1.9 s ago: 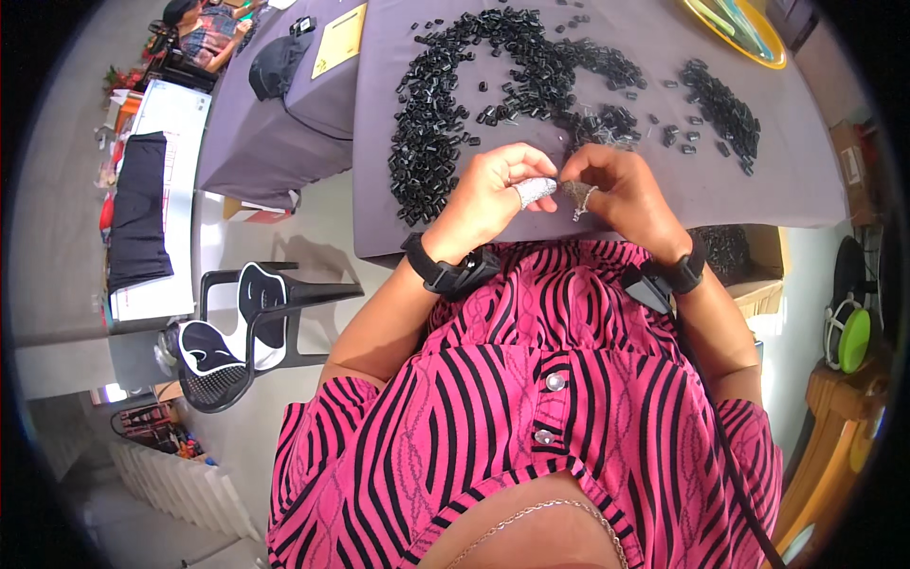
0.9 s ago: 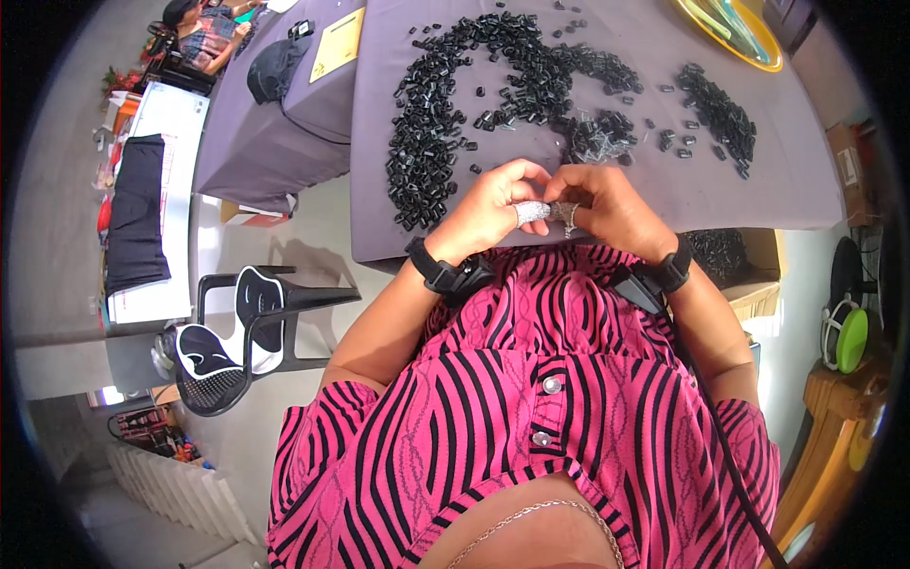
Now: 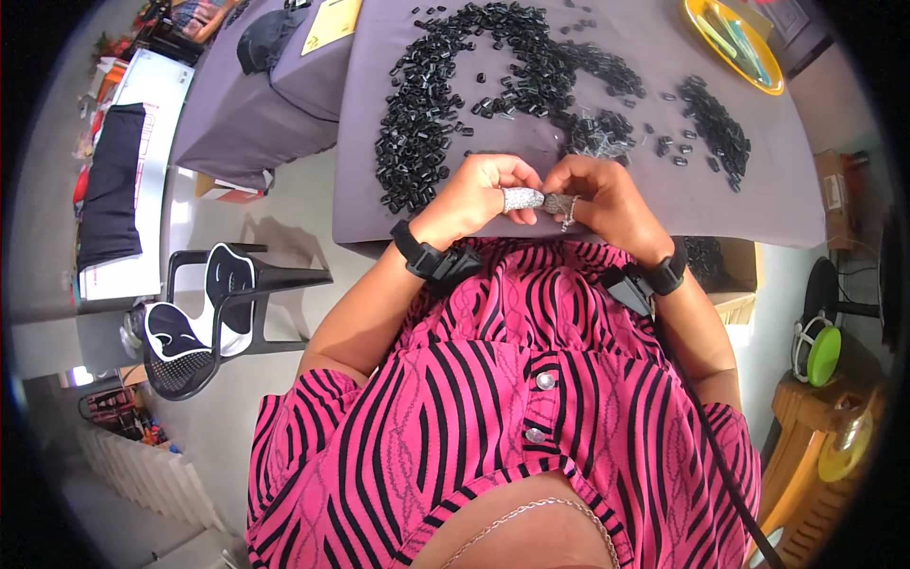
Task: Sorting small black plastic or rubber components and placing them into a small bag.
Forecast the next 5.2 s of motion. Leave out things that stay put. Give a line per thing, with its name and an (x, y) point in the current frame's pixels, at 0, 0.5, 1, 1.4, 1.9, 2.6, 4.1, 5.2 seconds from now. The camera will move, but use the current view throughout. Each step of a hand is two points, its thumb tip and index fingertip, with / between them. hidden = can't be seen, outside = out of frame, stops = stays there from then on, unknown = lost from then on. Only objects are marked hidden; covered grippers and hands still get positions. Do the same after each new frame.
small black plastic component: (543, 199) (546, 194) (542, 196) (544, 197) (545, 190) (546, 187) (557, 182) (556, 178)
left hand: (527, 192)/(538, 188) (534, 188)/(541, 186) (531, 191)/(536, 189) (532, 191)/(537, 189) (532, 185)/(539, 183) (533, 183)/(541, 182) (543, 180)/(551, 172) (545, 181)/(550, 169)
right hand: (563, 205)/(549, 192) (659, 173)/(642, 144) (688, 159)/(671, 133) (708, 142)/(700, 124) (707, 125)/(691, 102) (651, 130)/(634, 109) (585, 210)/(569, 178) (575, 188)/(571, 174)

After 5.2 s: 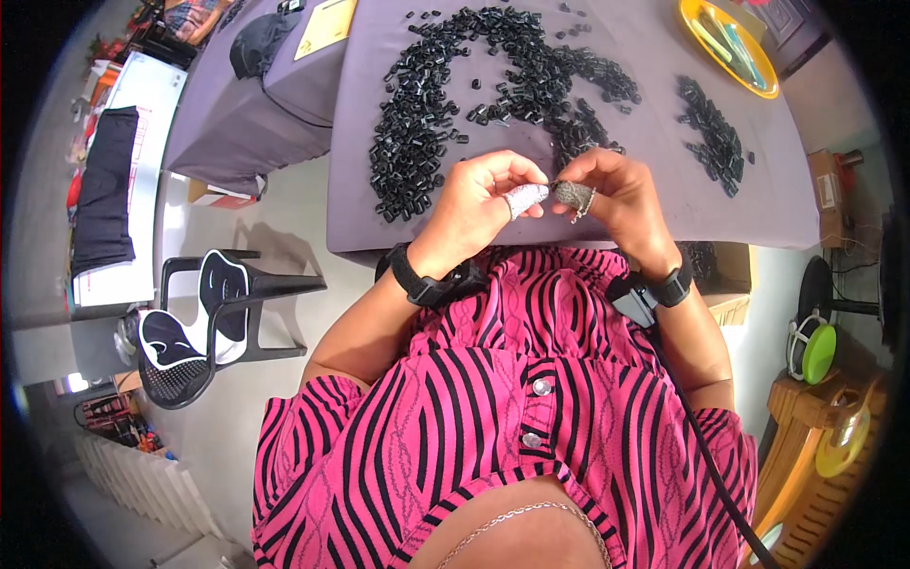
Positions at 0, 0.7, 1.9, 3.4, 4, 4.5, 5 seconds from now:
small black plastic component: (549, 188) (542, 207) (551, 208) hidden hidden hidden hidden
small black plastic cap: (556, 186) (546, 210) (554, 213) hidden hidden hidden hidden
left hand: (538, 191)/(543, 178) (534, 201)/(543, 177) (533, 197)/(550, 173) (462, 120)/(464, 111) (504, 162)/(516, 152) (511, 175)/(525, 166) (458, 132)/(461, 117)
right hand: (568, 197)/(564, 183) (547, 228)/(534, 203) (564, 222)/(545, 194) (623, 186)/(599, 165) (588, 192)/(577, 183) (593, 200)/(579, 183) (596, 191)/(594, 183)

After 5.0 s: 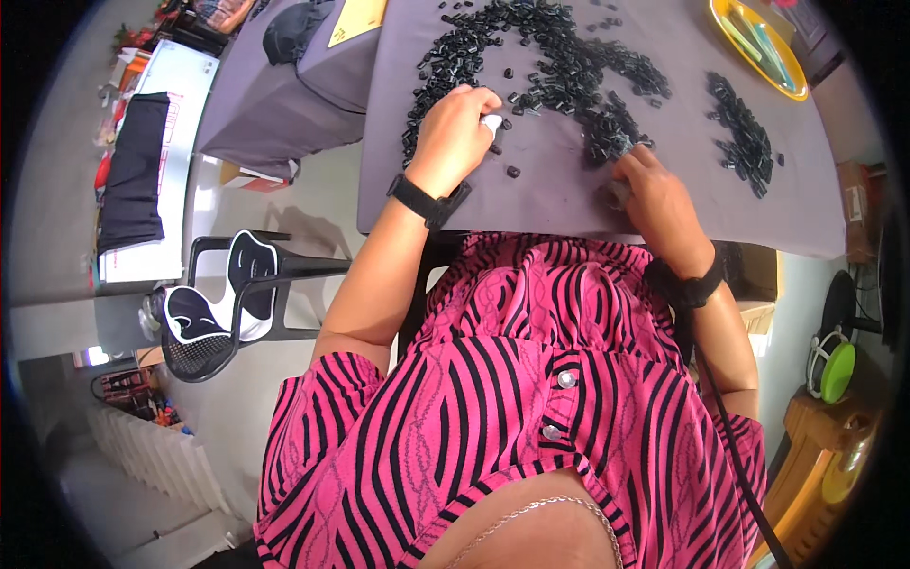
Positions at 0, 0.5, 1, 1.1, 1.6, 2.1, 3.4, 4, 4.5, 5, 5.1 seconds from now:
left hand: (491, 121)/(494, 105) (494, 83)/(507, 74) (516, 111)/(518, 99) (519, 110)/(522, 97) (514, 112)/(527, 98) (515, 114)/(526, 99) (566, 125)/(584, 117) (570, 133)/(588, 130) (553, 133)/(564, 126) stops

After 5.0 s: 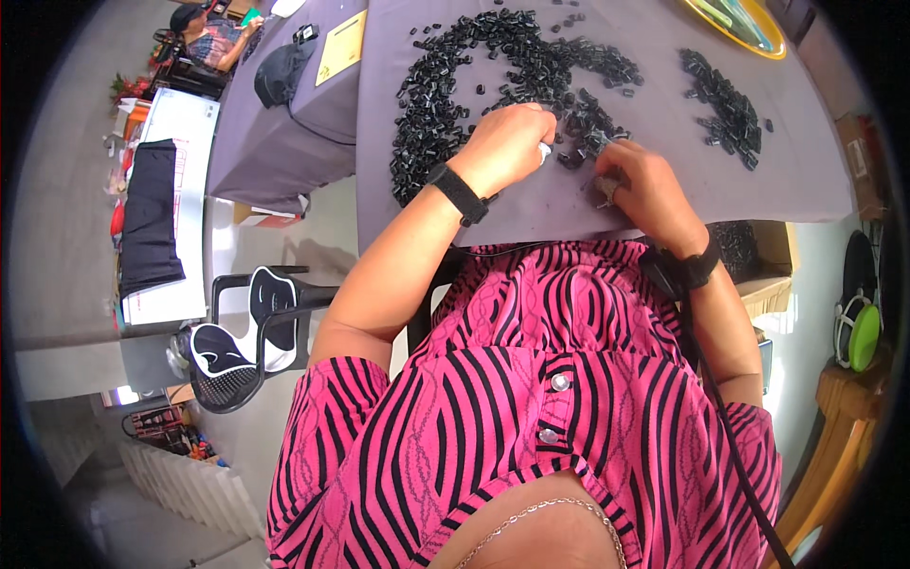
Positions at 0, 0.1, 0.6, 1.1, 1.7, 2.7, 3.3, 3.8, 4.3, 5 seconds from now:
small black plastic component: hidden hidden (545, 144) (563, 178) (564, 183) (498, 156) (494, 155) (540, 168) (540, 164) (535, 158)
small black plastic cap: hidden hidden hidden hidden hidden hidden (531, 174) (553, 170) (547, 165) (540, 158)
left hand: (537, 143)/(542, 137) (537, 143)/(543, 137) (533, 146)/(542, 137) (547, 176)/(558, 171) (551, 183)/(561, 178) (483, 161)/(492, 151) (481, 163)/(488, 150) (528, 172)/(536, 164) (528, 169)/(535, 160) (524, 163)/(529, 155)
right hand: (619, 188)/(607, 171) (619, 188)/(607, 171) (622, 191)/(611, 172) (582, 185)/(581, 176) (585, 193)/(580, 180) (552, 181)/(535, 167) (551, 181)/(529, 169) (573, 176)/(555, 162) (566, 180)/(546, 158) (553, 179)/(542, 159)

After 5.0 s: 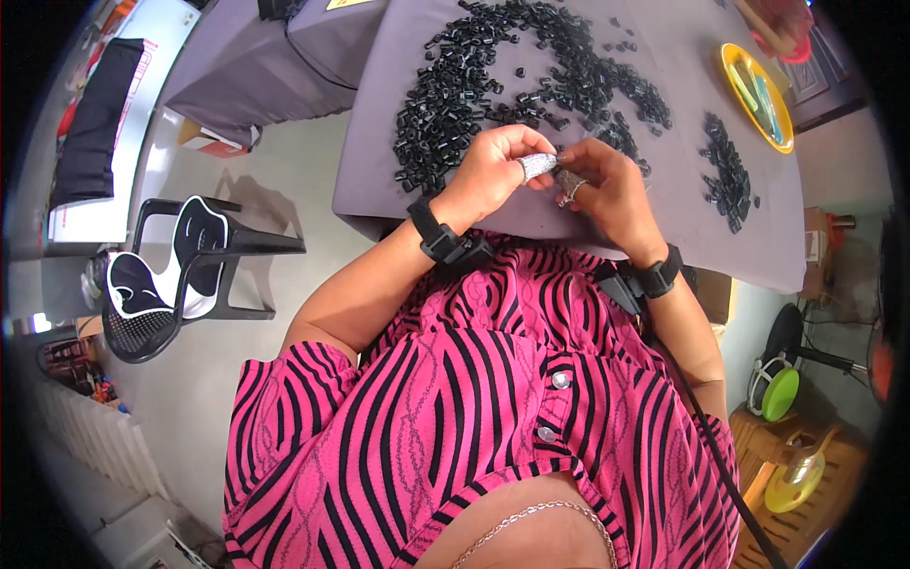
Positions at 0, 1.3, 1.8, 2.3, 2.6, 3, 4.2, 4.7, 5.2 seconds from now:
small black plastic component: (556, 159) (565, 161) (571, 174) (569, 180) (571, 193) stops
small black plastic cap: (560, 161) (570, 160) (569, 175) (567, 181) (568, 194) (567, 198) hidden hidden hidden
left hand: (544, 160)/(551, 155) (543, 159)/(549, 154) (551, 169)/(557, 166) (553, 175)/(559, 171) (556, 184)/(565, 174) (553, 185)/(565, 174) (552, 182)/(568, 157) (554, 180)/(569, 160) (554, 186)/(572, 168)
right hand: (567, 184)/(562, 163) (584, 181)/(577, 157) (578, 186)/(573, 176) (574, 187)/(573, 177) (576, 206)/(574, 193) (570, 214)/(575, 202) (573, 207)/(562, 180) (561, 206)/(562, 179) (557, 208)/(570, 193)

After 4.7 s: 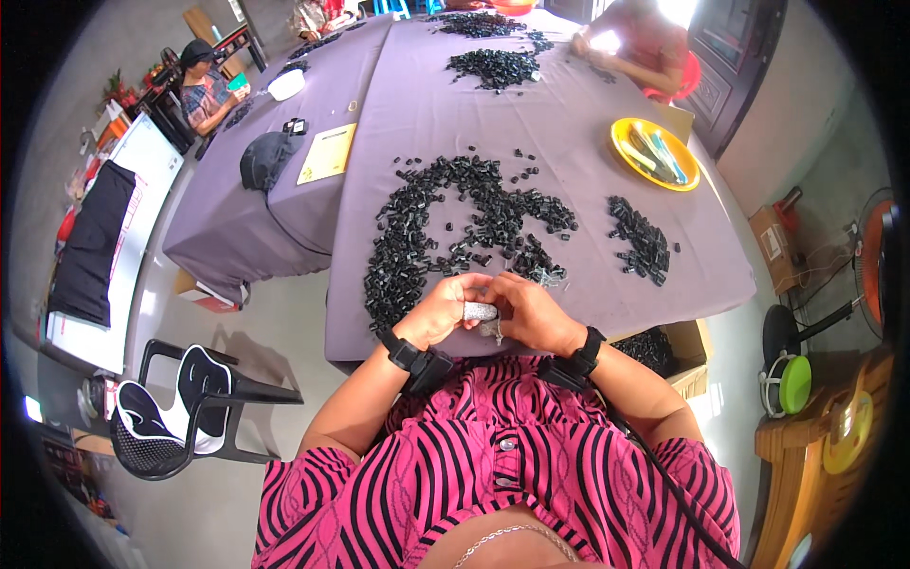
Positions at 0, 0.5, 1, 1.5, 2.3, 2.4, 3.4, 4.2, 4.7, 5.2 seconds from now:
small black plastic component: (498, 312) (498, 316) hidden hidden (579, 268) stops
left hand: (486, 305)/(497, 285) (488, 309)/(500, 290) (465, 274)/(471, 268) (477, 282)/(484, 273) (458, 301)/(466, 295) (457, 302)/(465, 296) (462, 305)/(471, 295) (454, 307)/(455, 300) stops
right hand: (496, 323)/(490, 302) (494, 326)/(500, 311) (600, 285)/(594, 262) (601, 289)/(596, 266) (563, 307)/(551, 290) (562, 307)/(551, 290) (569, 287)/(544, 257) (604, 369)/(625, 381) (722, 445)/(726, 462) (780, 488)/(765, 536)

